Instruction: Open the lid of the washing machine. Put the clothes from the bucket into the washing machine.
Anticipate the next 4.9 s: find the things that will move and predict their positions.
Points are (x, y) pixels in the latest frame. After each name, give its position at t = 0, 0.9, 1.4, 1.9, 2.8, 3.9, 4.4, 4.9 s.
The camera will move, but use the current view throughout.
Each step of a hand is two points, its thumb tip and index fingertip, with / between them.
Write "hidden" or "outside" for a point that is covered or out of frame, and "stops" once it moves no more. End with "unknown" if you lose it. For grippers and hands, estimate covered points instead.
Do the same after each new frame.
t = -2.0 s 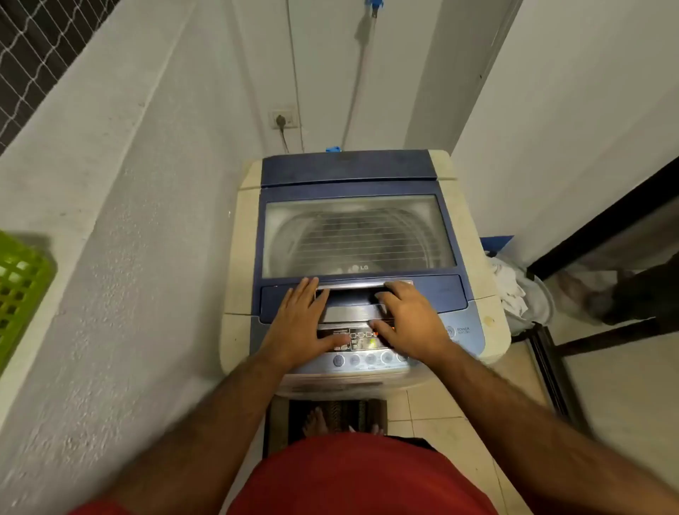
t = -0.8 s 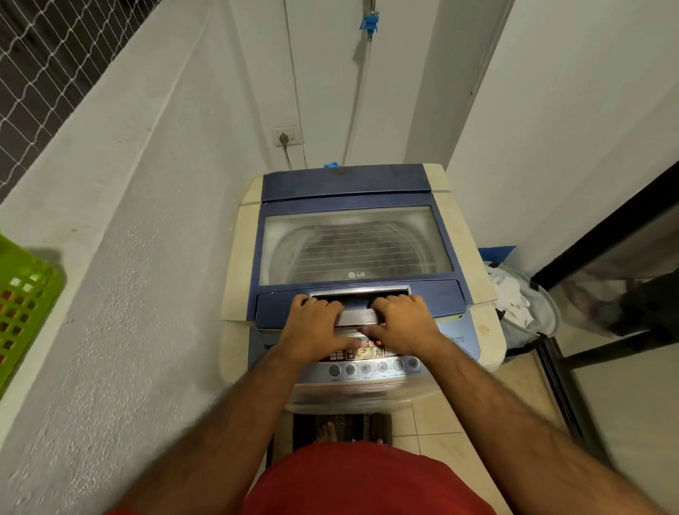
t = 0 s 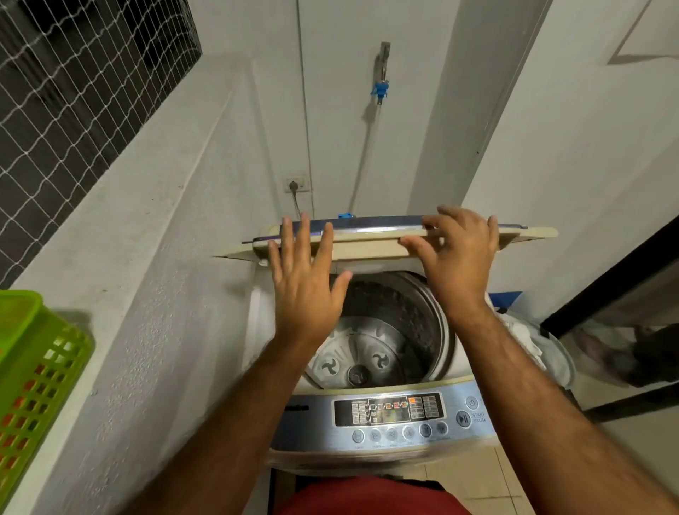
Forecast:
washing machine lid: (377, 240) (368, 196) (364, 194) stops
left hand: (347, 268)/(323, 222) (331, 202)/(314, 118) (330, 188)/(313, 109) (323, 190)/(314, 112) (355, 269)/(337, 215) (631, 393)/(595, 350) outside/(639, 386) (628, 357)/(593, 341)
right hand: (406, 234)/(423, 221) (391, 185)/(408, 114) (388, 174)/(401, 104) (385, 187)/(403, 120) (393, 253)/(418, 201) (629, 407)/(642, 385) outside (668, 376)/(664, 370)

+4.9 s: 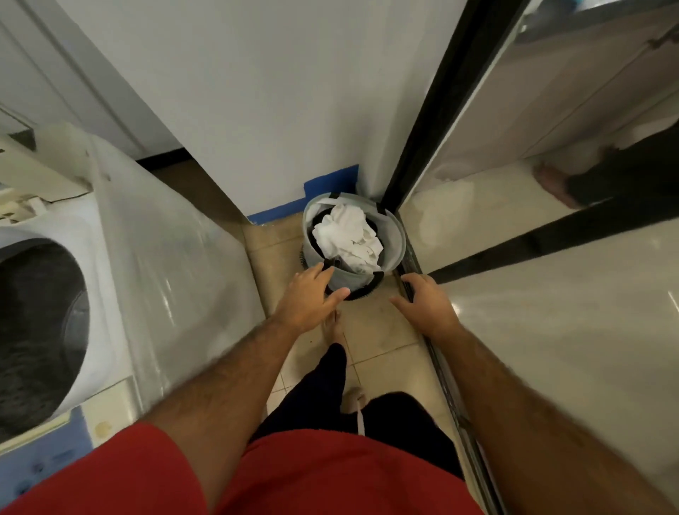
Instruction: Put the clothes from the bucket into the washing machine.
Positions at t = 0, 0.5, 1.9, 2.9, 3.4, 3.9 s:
long white garment: (348, 238) (348, 238) (347, 257) (352, 154) (336, 52) (189, 26)
left hand: (346, 287)/(330, 264) (350, 240)/(336, 232) (332, 246)/(335, 247) (335, 143)/(343, 143) outside (123, 76)/(162, 12)
right hand: (393, 296)/(400, 283) (366, 262)/(370, 254) (343, 227)/(356, 221) (353, 88)/(359, 100) (337, 46)/(322, 6) outside

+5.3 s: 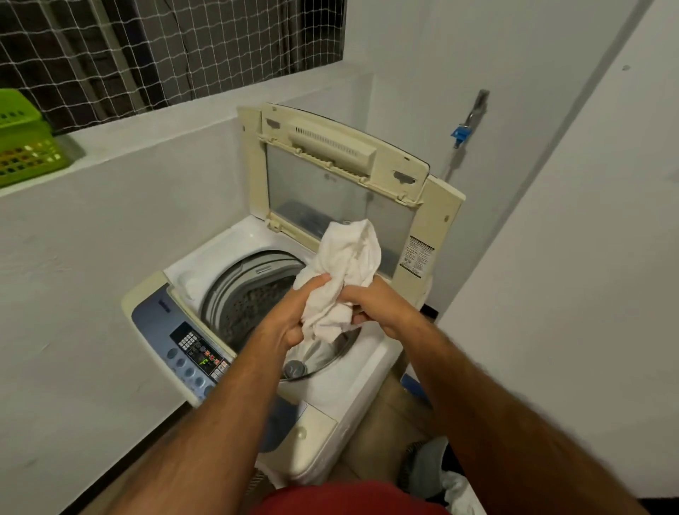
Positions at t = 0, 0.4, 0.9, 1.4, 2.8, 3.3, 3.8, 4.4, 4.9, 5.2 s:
long white garment: (339, 276) (299, 300) (306, 315) (315, 336) stops
crumpled white garment: (463, 495) (463, 495) (463, 495) (463, 495) (476, 506) (477, 508) outside (569, 453) (568, 400) (543, 356)
left hand: (332, 275)/(342, 283) (290, 301)/(283, 310) (285, 284)/(280, 300) (410, 315)/(414, 319) (482, 502)/(475, 497) (488, 492)/(473, 506) (569, 493)/(564, 492) (585, 435)/(614, 451) (624, 395)/(650, 412) (529, 355)/(545, 370)
right hand: (331, 295)/(333, 280) (338, 300)/(349, 292) (356, 308)/(361, 306) (433, 334)/(431, 335) outside outside/(509, 513) (598, 489)/(586, 499) (678, 459)/outside outside/(645, 405) (661, 370)/(640, 361)

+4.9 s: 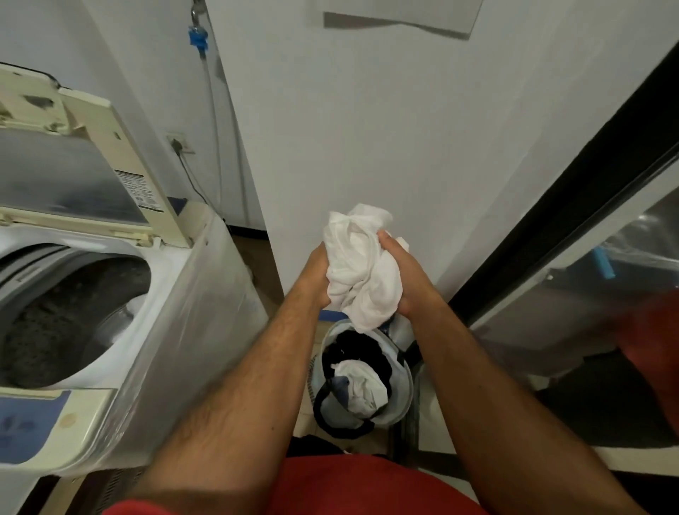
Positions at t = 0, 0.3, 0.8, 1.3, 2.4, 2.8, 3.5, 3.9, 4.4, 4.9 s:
crumpled white garment: (361, 265) (328, 238) (215, 244) (152, 273) (94, 352) stops
small white cloth: (363, 387) (363, 387) (363, 387) (363, 387) (363, 387) (363, 387) (363, 387) (359, 384) (357, 389) (373, 354)
left hand: (343, 243)/(357, 248) (246, 244)/(294, 250) (161, 226)/(186, 226) (17, 253)/(68, 266) outside/(30, 271) (236, 262)/(244, 277) (349, 347)/(347, 353) (354, 359)/(353, 365) (348, 349)/(345, 359) (352, 306)/(359, 324)
right hand: (378, 233)/(360, 244) (338, 210)/(338, 209) (174, 185)/(197, 217) (42, 260)/(80, 258) (85, 272)/(82, 273) (285, 273)/(284, 280) (366, 372)/(371, 373) (358, 382)/(375, 366) (363, 374)/(369, 378) (385, 314)/(382, 330)

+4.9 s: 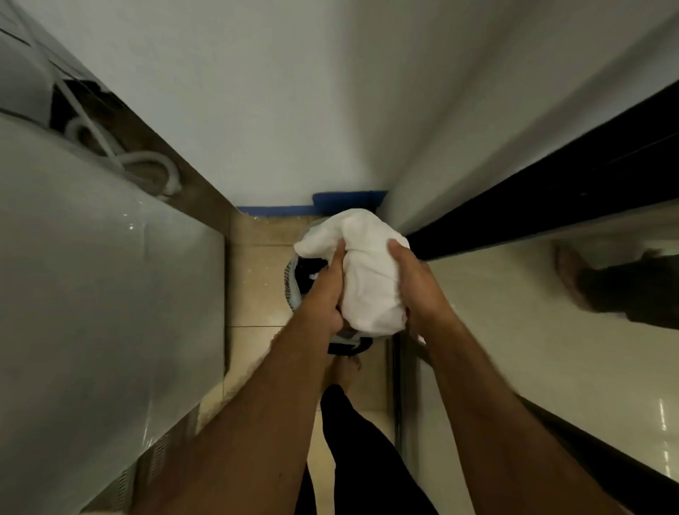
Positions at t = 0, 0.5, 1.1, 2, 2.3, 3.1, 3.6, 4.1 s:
small white cloth: (366, 271) (346, 229) (78, 201) outside outside outside outside hidden
left hand: (325, 234)/(342, 256) (271, 223)/(330, 239) unknown
right hand: (388, 240)/(381, 255) (338, 243)/(320, 258) unknown

